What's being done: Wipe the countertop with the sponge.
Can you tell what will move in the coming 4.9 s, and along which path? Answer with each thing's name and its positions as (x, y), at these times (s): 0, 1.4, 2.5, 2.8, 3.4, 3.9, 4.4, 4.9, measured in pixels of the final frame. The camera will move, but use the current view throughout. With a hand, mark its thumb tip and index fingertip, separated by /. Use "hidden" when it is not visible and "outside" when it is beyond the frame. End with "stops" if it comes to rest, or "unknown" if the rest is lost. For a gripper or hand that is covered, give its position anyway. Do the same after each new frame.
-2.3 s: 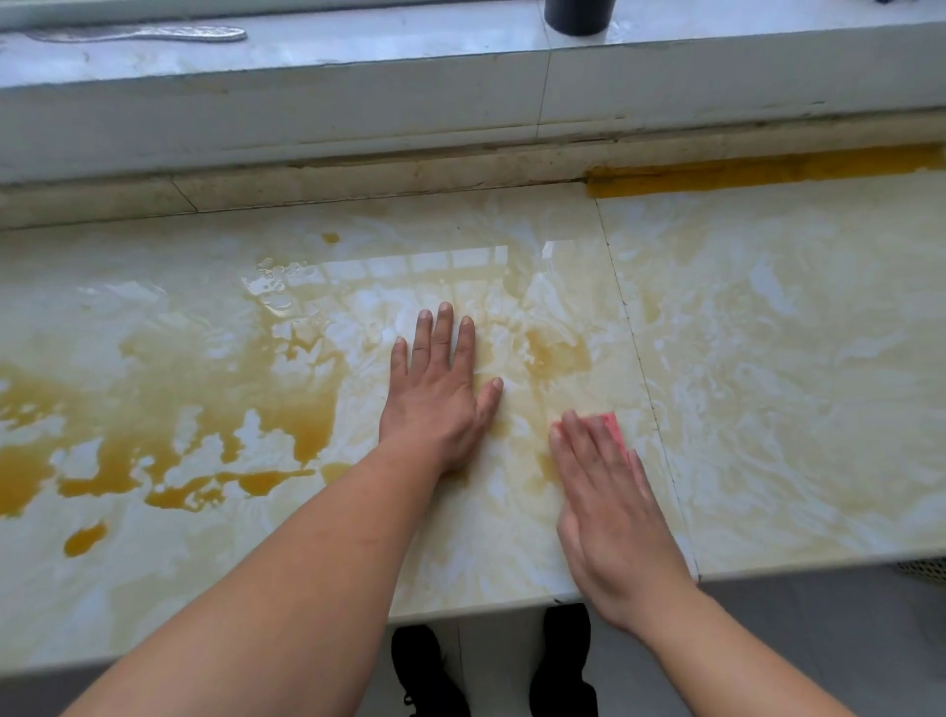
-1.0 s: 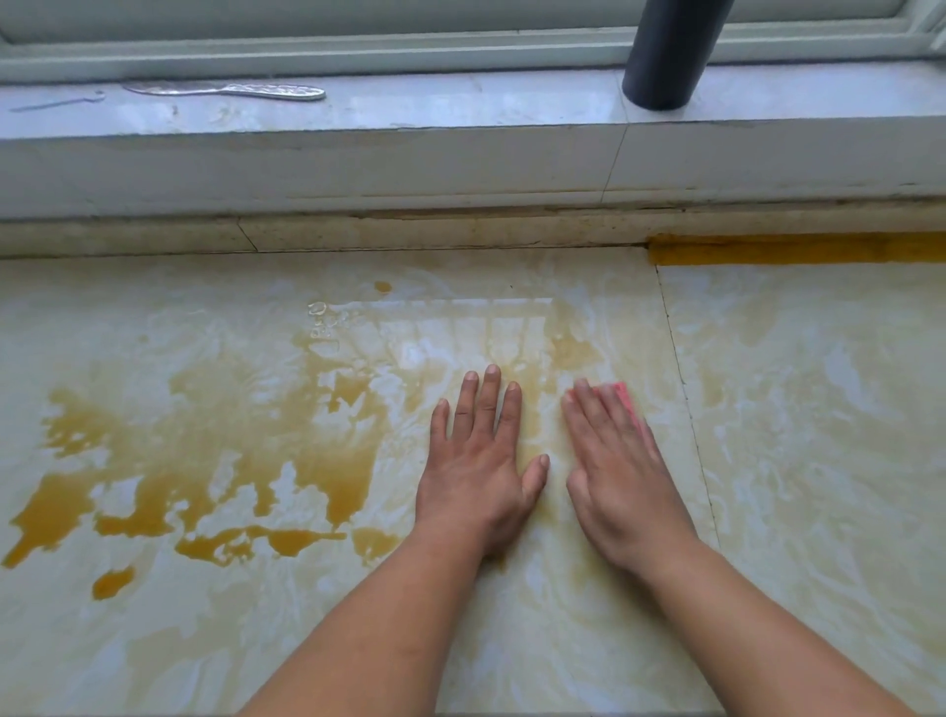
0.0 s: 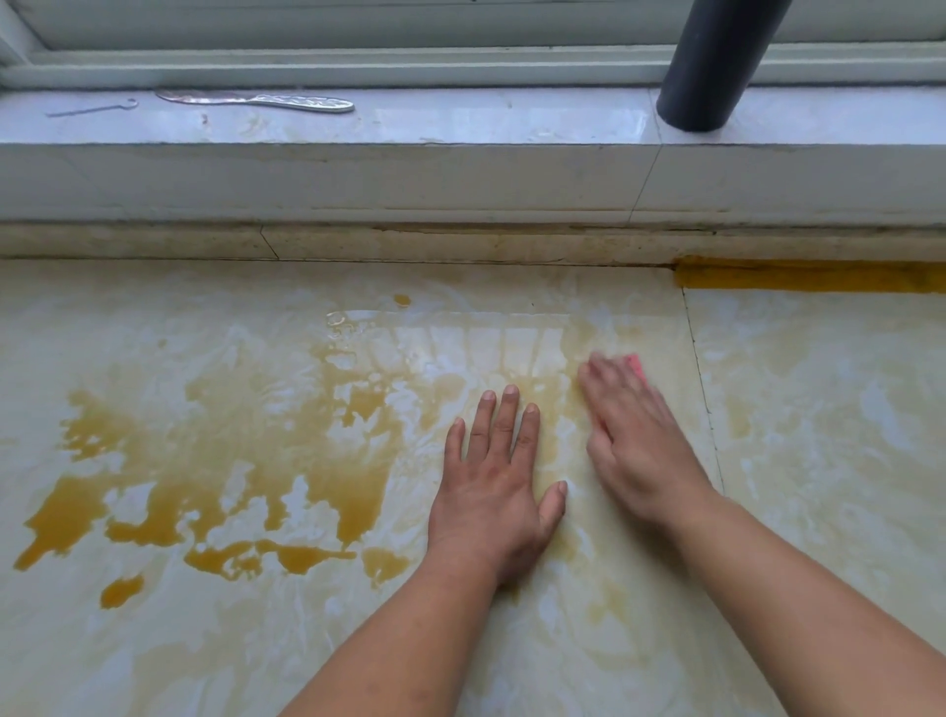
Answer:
pink sponge: (622, 375) hidden (606, 335) (607, 402) hidden hidden hidden hidden
left hand: (560, 473)/(527, 399) (555, 483)/(517, 416) (561, 475)/(529, 399) (559, 475)/(526, 399) (553, 469)/(526, 398) (546, 466)/(523, 399) (545, 466)/(517, 397) (544, 467)/(514, 399)
right hand: (599, 428)/(585, 362) (547, 344)/(533, 290) (577, 361)/(576, 312) (575, 431)/(573, 383) (567, 410)/(568, 357) (562, 419)/(561, 364) (552, 404)/(554, 350) (557, 401)/(555, 348)

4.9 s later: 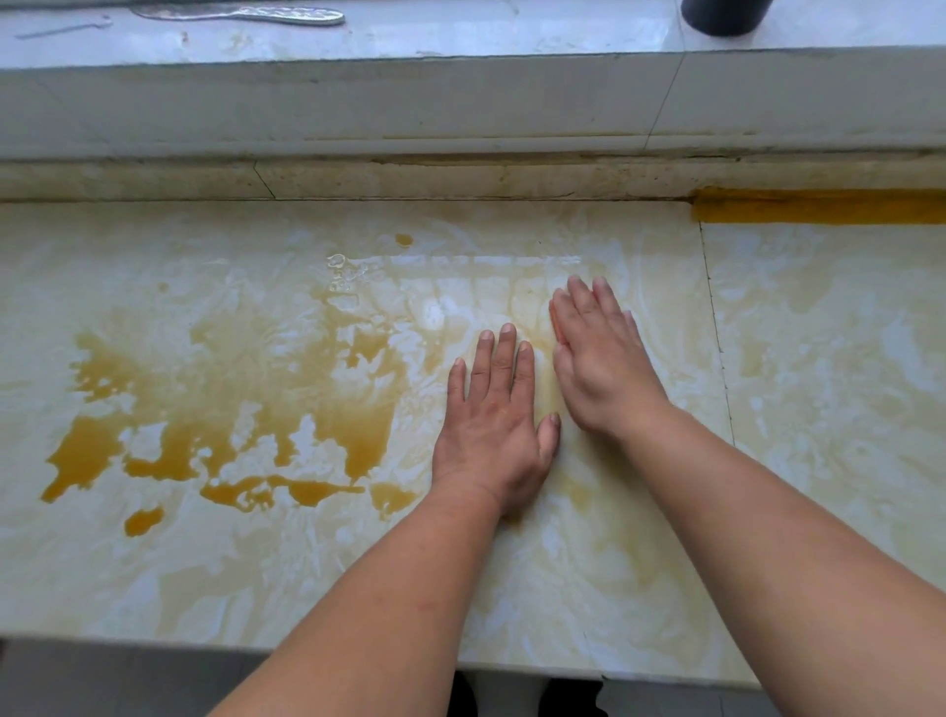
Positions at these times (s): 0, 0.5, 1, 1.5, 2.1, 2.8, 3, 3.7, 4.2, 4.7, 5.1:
left hand: (548, 407)/(519, 340) (468, 387)/(440, 321) (458, 387)/(429, 320) (460, 389)/(433, 320) (459, 390)/(431, 320) (460, 390)/(431, 319) (457, 392)/(432, 321) (458, 391)/(430, 320) (448, 393)/(419, 321) stops
right hand: (563, 341)/(562, 287) (532, 526)/(531, 456) (497, 445)/(509, 384) (499, 387)/(505, 327) (543, 336)/(555, 286) (554, 306)/(556, 258) (516, 261)/(526, 220) (516, 280)/(518, 236) (504, 493)/(477, 421) (517, 329)/(505, 273) (525, 263)/(534, 216)

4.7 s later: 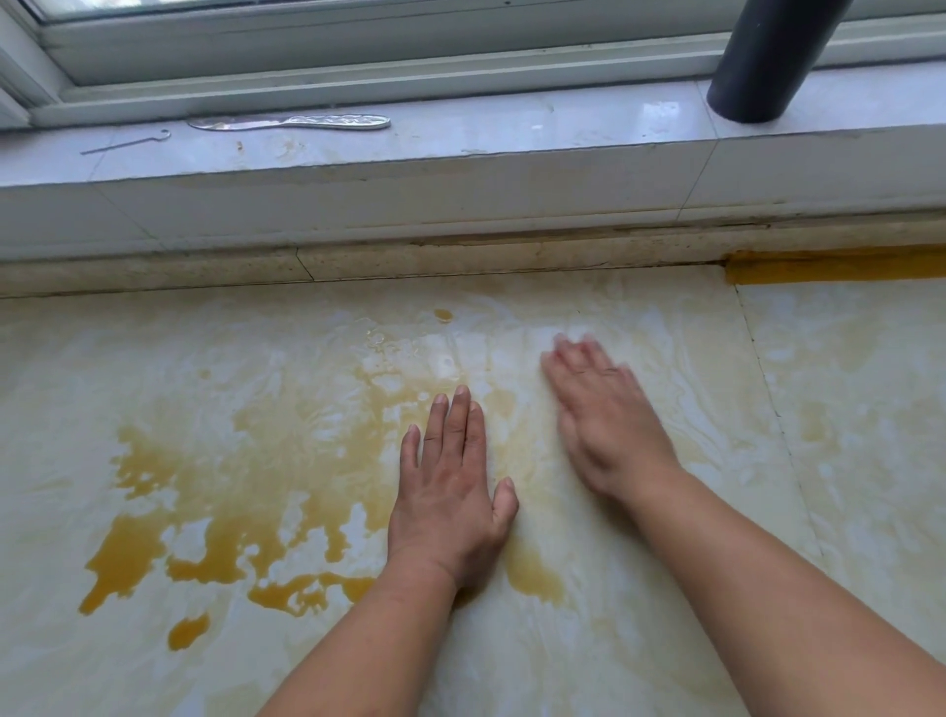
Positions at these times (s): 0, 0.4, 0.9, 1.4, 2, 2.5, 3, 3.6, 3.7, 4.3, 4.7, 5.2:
pink sponge: hidden hidden hidden hidden hidden hidden (671, 552) (582, 522) (567, 517) (481, 488) (486, 421) (482, 413)
left hand: (504, 475)/(468, 398) (504, 476)/(468, 397) (504, 476)/(468, 397) (504, 475)/(468, 395) (504, 475)/(468, 397) (505, 475)/(469, 395) (502, 474)/(468, 397) (391, 493)/(354, 414) (393, 493)/(354, 414) (394, 492)/(354, 414) (394, 494)/(354, 414) (387, 498)/(354, 414)
right hand: (568, 402)/(550, 345) (568, 334)/(571, 287) (590, 380)/(584, 325) (604, 460)/(603, 393) (683, 424)/(690, 368) (581, 381)/(565, 322) (651, 620)/(638, 529) (474, 553)/(478, 465) (469, 590)/(474, 495) (448, 550)/(453, 466) (451, 466)/(462, 396) (450, 459)/(459, 392)

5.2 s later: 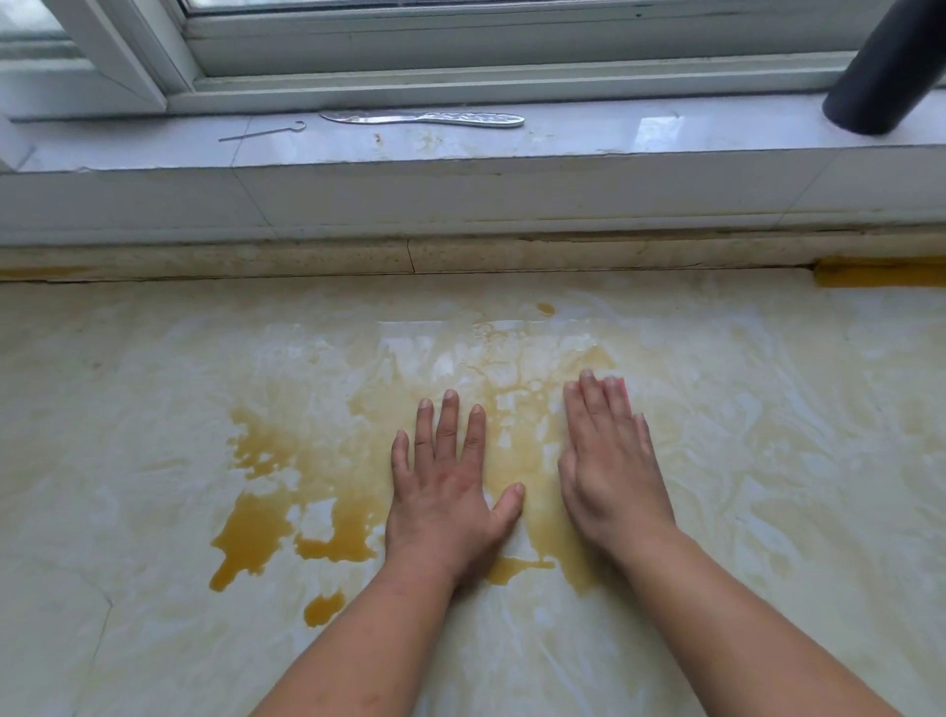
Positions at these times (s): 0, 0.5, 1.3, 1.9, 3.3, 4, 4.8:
pink sponge: (606, 401) (644, 366) (551, 350) (594, 301) (581, 298) (552, 434) (564, 365)
right hand: (575, 444)/(578, 381) (603, 389)/(619, 337) (519, 379)/(522, 323) (561, 330)/(566, 285) (549, 321)/(558, 275) (536, 495)/(519, 434) (538, 400)/(530, 345)

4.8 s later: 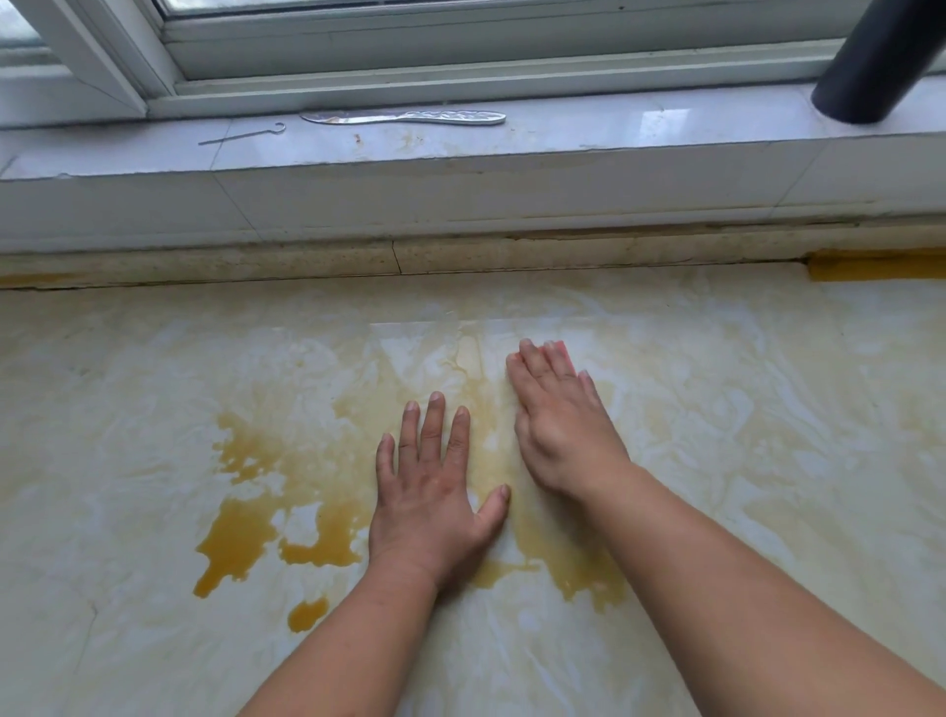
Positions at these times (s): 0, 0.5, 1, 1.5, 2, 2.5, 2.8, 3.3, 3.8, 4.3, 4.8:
pink sponge: (550, 365) (574, 329) (675, 310) (695, 520) (614, 615) (604, 599) (619, 480) (548, 461) (534, 439) (505, 460) (519, 483)
left hand: (501, 484)/(458, 403) (502, 484)/(456, 404) (500, 483)/(456, 402) (500, 484)/(457, 404) (498, 480)/(458, 405) (466, 505)/(431, 430) (465, 505)/(430, 429) (465, 508)/(429, 429) (466, 505)/(428, 429) (456, 497)/(420, 428) (457, 499)/(418, 428)
right hand: (525, 401)/(516, 345) (553, 357)/(544, 307) (642, 340)/(647, 292) (677, 593)/(652, 511) outside/(568, 618) (577, 698)/(560, 592) (582, 529)/(587, 453) (513, 517)/(518, 442) (492, 497)/(502, 421) (473, 527)/(477, 446) (490, 553)/(491, 467)

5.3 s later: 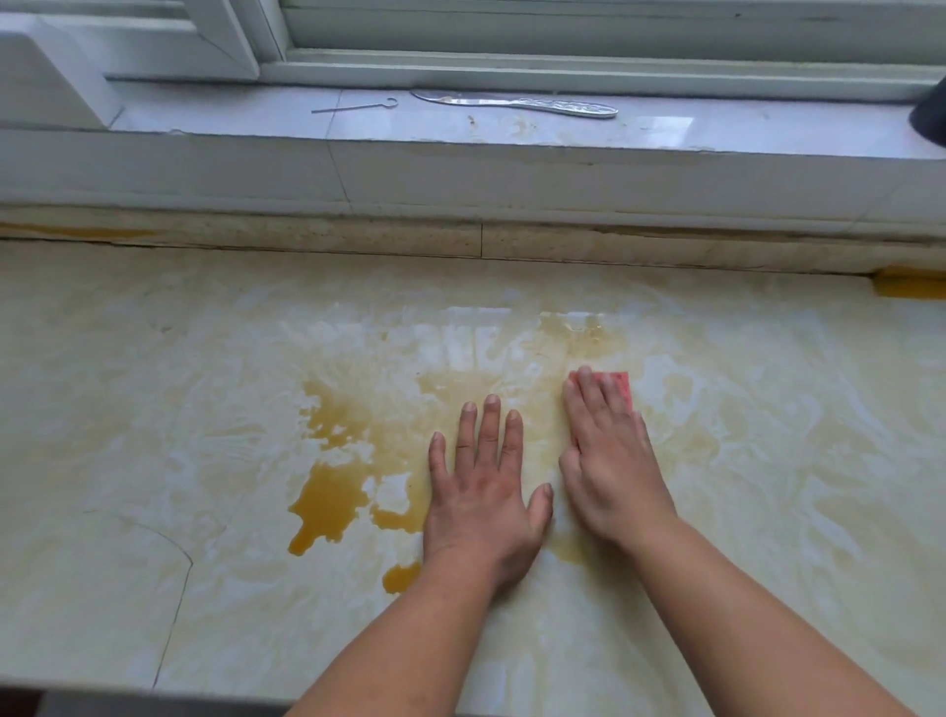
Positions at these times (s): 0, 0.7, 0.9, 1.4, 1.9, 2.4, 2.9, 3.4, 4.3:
pink sponge: (603, 395) (656, 421) (660, 400) (626, 312) (605, 345) (629, 302) (570, 351) (574, 282) (562, 384)
left hand: (544, 476)/(509, 406) (545, 479)/(509, 407) (548, 479)/(511, 406) (545, 479)/(509, 405) (544, 481)/(505, 409) (540, 493)/(501, 425) (540, 485)/(502, 418) stops
right hand: (573, 447)/(576, 376) (627, 473)/(624, 401) (638, 455)/(634, 380) (596, 349)/(598, 293) (573, 390)/(578, 328) (594, 329)/(607, 280) (557, 405)/(540, 340) (539, 313)/(548, 268) (559, 451)/(532, 381)

